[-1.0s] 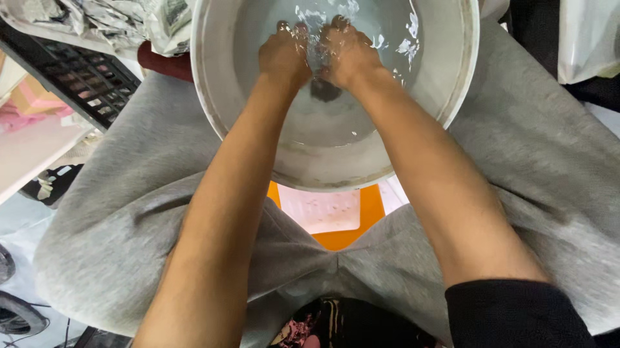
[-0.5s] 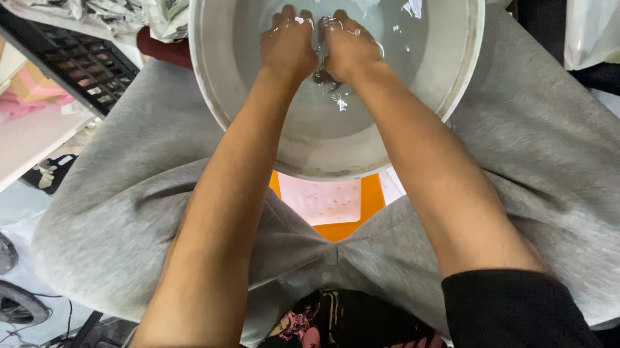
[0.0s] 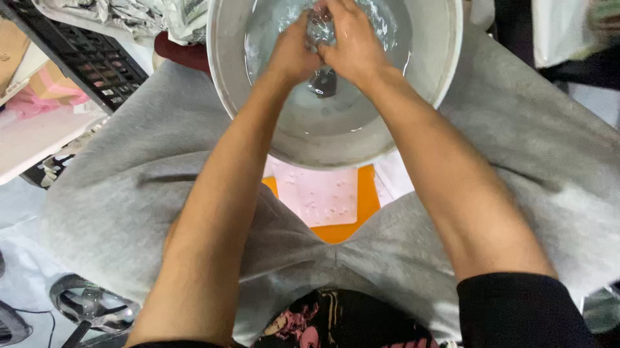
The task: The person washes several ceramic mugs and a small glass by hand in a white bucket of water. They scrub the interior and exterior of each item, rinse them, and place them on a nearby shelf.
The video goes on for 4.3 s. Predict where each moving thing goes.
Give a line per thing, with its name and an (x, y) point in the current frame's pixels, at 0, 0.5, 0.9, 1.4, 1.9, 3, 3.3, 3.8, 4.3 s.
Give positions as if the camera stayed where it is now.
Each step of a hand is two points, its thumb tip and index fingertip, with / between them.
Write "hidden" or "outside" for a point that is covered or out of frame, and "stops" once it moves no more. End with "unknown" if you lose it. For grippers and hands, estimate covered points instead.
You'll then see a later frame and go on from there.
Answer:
small clear glass: (321, 31) (317, 3) (310, 47) (325, 102) (332, 116) (343, 100) (350, 83) (354, 72) (376, 77)
left hand: (326, 58)/(315, 13) (325, 7)/(326, 1) (330, 71)/(318, 44) (326, 107)/(337, 85) (319, 118)/(334, 96) (336, 116)/(329, 99) (352, 113)/(350, 80) (370, 89)/(374, 39) (377, 95)/(414, 50)
right hand: (323, 46)/(323, 7) outside (309, 100)/(323, 83) (321, 123)/(318, 111) (329, 134)/(330, 123) (312, 120)/(343, 116) (347, 83)/(342, 94) (416, 17)/(389, 49) (420, 4)/(381, 46)

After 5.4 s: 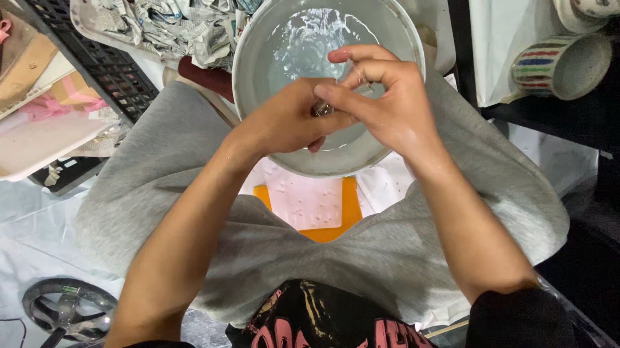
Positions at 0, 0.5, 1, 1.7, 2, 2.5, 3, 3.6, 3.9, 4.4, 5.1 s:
small clear glass: (334, 101) (351, 102) (340, 110) (337, 83) (349, 83) (342, 96) (343, 92) (352, 71) (356, 83) (349, 91) (355, 76)
left hand: (356, 118)/(347, 122) (348, 102)/(383, 68) (349, 145)/(367, 85) (343, 107)/(326, 86) (332, 130)/(321, 84) (327, 138)/(327, 114) (321, 140)/(321, 125) (316, 101)/(324, 54) (331, 97)/(349, 78) (321, 109)/(334, 94) (324, 94)/(342, 86)
right hand: (328, 95)/(341, 101) (407, 19)/(361, 74) (342, 91)/(362, 93) (327, 81)/(338, 75) (347, 57)/(348, 66) (332, 97)/(345, 86) (341, 108)/(348, 91) (341, 86)/(355, 56) (348, 103)/(362, 75) (342, 113)/(347, 78) (352, 103)/(360, 69)

